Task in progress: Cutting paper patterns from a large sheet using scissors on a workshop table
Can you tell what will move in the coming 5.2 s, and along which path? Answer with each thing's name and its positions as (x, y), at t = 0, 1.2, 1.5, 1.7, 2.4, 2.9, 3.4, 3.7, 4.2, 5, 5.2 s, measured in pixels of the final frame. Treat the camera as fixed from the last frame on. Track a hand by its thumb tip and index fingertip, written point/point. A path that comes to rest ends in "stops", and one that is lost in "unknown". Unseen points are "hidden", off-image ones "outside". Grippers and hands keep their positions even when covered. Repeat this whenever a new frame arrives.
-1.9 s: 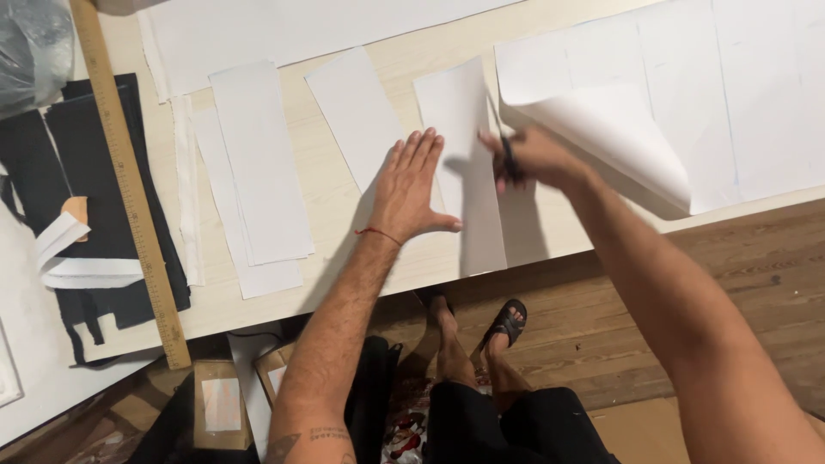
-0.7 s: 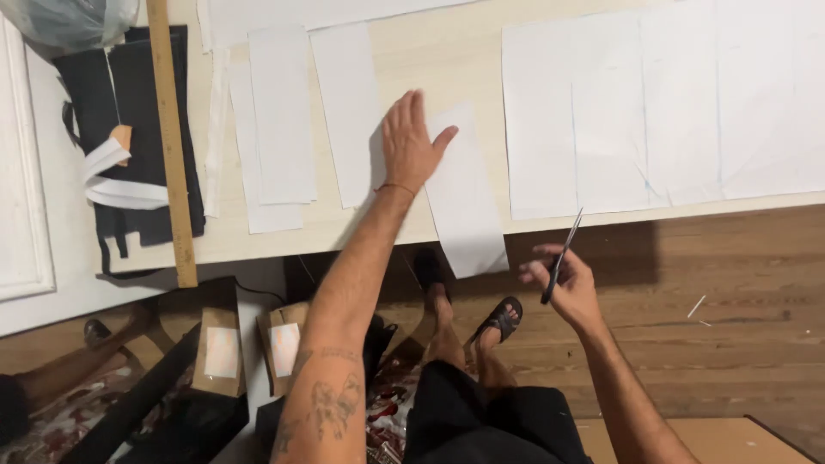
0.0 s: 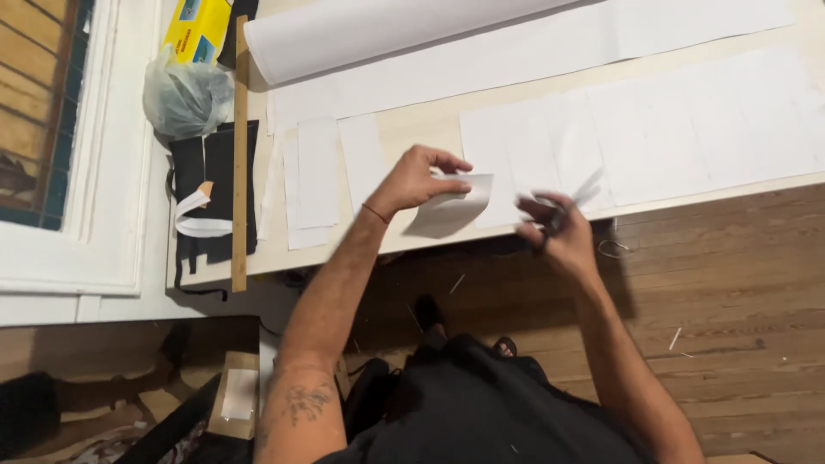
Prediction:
black-handled scissors: (569, 209) (398, 103) (384, 71) (383, 60) (391, 76) (394, 76) (416, 112) (411, 172) (393, 197) (447, 174) (459, 163)
white paper strip: (454, 202) (310, 37) (295, 3) outside (311, 17) (318, 26) (330, 51) (350, 114) (355, 166) (371, 179) (376, 184)
left hand: (466, 190)/(468, 166) (318, 13)/(318, 17) outside outside (320, 3)/(324, 12) (323, 5)/(326, 18) (311, 2)/(323, 16) (350, 111)/(346, 114) (351, 129)/(330, 123) (398, 252)/(388, 217) (390, 251)/(390, 240)
right hand: (511, 229)/(535, 194) (369, 122)/(381, 115) (357, 92)/(368, 88) (358, 83)/(368, 83) (368, 90)/(381, 96) (369, 91)/(384, 100) (395, 135)/(402, 120) (390, 191)/(401, 185) (376, 218)/(387, 205) (448, 196)/(464, 181) (463, 169)/(468, 173)

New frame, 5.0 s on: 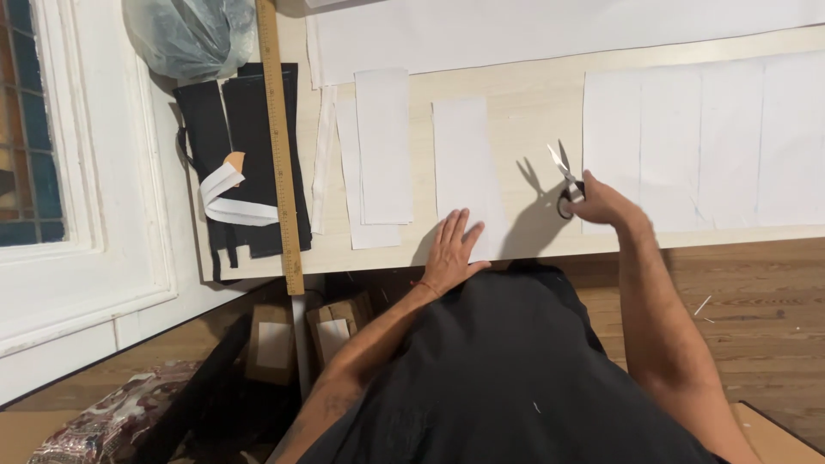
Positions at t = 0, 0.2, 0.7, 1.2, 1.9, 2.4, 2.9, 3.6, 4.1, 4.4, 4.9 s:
black-handled scissors: (569, 182) (572, 156) (552, 152) (550, 156) (550, 156) (550, 156) (550, 156) (551, 156) (558, 159) (545, 176) (706, 272)
white paper strip: (467, 178) (470, 181) (472, 174) (472, 177) (469, 180) (466, 176) (463, 173) (371, 154) (375, 174) stops
left hand: (491, 267)/(482, 225) (478, 261)/(479, 248) (485, 260)/(490, 243) (466, 199)/(440, 188) (458, 200)/(438, 186) (465, 185)/(440, 177) (481, 174)/(441, 164) (420, 186)/(378, 155) (518, 243)/(516, 210) (537, 235)/(529, 215) (722, 257)/(727, 272)
right hand: (566, 210)/(580, 185) (575, 164)/(577, 166) (562, 167)/(568, 168) (489, 193)/(498, 188) (489, 203)/(495, 195) (485, 203)/(489, 193) (488, 203)/(487, 188) (559, 166)/(578, 153) (530, 192)/(557, 171) (529, 211)/(547, 185) (684, 310)/(682, 275)

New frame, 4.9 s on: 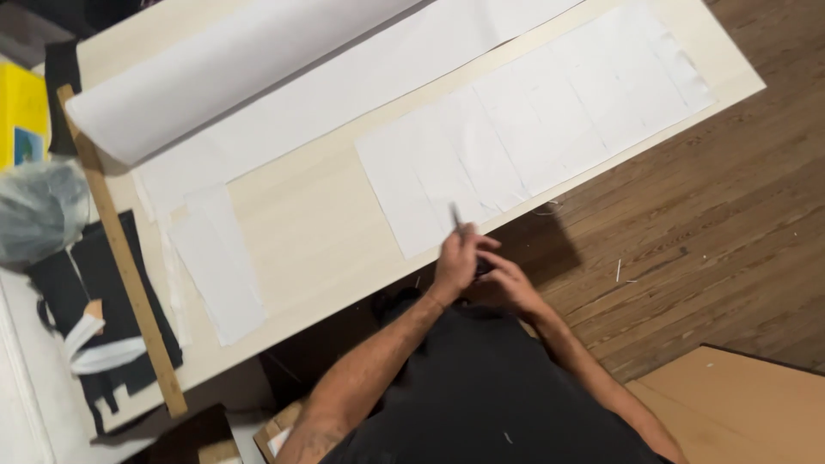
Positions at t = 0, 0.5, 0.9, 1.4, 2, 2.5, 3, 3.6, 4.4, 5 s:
black-handled scissors: (465, 242) (500, 269) (470, 275) (465, 262) (456, 256) (455, 254) (454, 253) (452, 253) (454, 251) (450, 245)
left hand: (470, 226)/(487, 236) (480, 250)/(465, 228) (414, 253)/(392, 216) (410, 253)/(392, 216) (408, 251)/(387, 215) stops
right hand: (481, 280)/(471, 252) (497, 290)/(495, 271) (466, 274)/(463, 290) (460, 273)/(462, 283) (448, 263)/(453, 275) (447, 262)/(455, 273) (446, 262)/(456, 272) (446, 260)/(454, 272) (448, 258)/(456, 273) (443, 252)/(455, 267)

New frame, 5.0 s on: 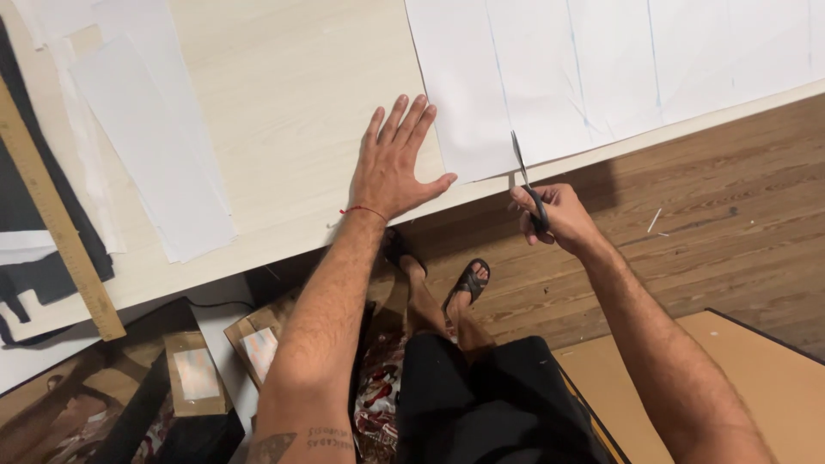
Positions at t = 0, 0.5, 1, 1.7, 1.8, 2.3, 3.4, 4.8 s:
black-handled scissors: (527, 184) (528, 179) (527, 177) (524, 163) (525, 163) (523, 160) (518, 142) (513, 120)
left hand: (456, 180)/(435, 109) (457, 185)/(440, 113) (455, 185)/(441, 114) (454, 187)/(441, 114) (454, 187)/(441, 114) (454, 187)/(439, 115) (453, 186)/(437, 114) (454, 142)/(429, 48)
right hand: (511, 191)/(519, 215) (512, 181)/(518, 210) (511, 176)/(518, 206) (510, 163)/(516, 193) (509, 163)/(515, 193) (506, 158)/(513, 188) (501, 139)/(518, 178) (503, 115)/(515, 163)

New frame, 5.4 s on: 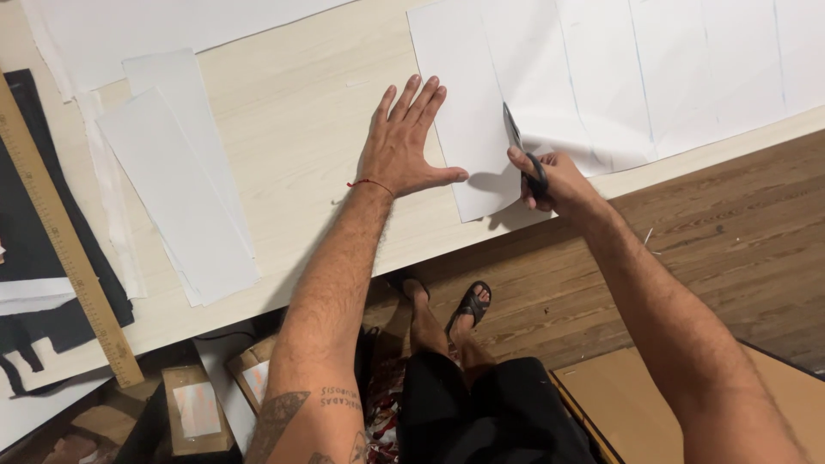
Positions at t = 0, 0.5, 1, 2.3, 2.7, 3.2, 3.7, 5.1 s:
black-handled scissors: (523, 151) (521, 143) (518, 137) (513, 117) (509, 109) (508, 101) (503, 93) (499, 65)
right hand: (508, 151)/(528, 193) (505, 143)/(527, 187) (501, 136)/(522, 180) (494, 117)/(514, 158) (491, 108)/(512, 150) (490, 97)/(510, 140) (485, 89)/(504, 136) (481, 66)/(497, 102)

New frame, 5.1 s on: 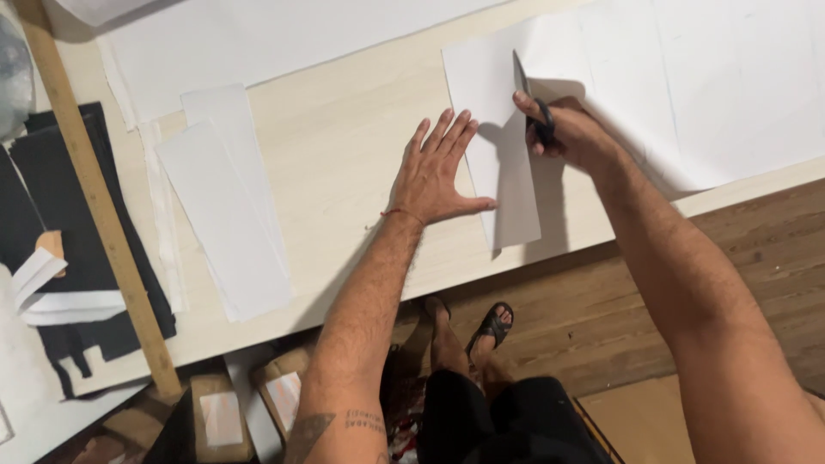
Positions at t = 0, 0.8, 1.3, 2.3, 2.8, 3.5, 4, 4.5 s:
black-handled scissors: (532, 98) (524, 87) (521, 76) (574, 367) (680, 258) (577, 260) (557, 281) (610, 278)
white paper strip: (491, 139) (489, 145) (487, 141) (475, 136) (461, 201) (94, 262) (238, 200) (238, 200)
left hand: (497, 206)/(477, 124) (497, 206)/(475, 123) (493, 203)/(474, 124) (482, 206)/(475, 142) (425, 294)/(433, 266) (95, 354)/(48, 347) (310, 300)/(255, 267) (413, 287)/(367, 230)
right hand: (515, 99)/(530, 132) (508, 80)/(524, 124) (505, 69)/(521, 112) (554, 353)/(564, 367) (660, 284)/(650, 284) (558, 292)/(552, 256) (538, 306)/(542, 280) (574, 293)/(578, 293)

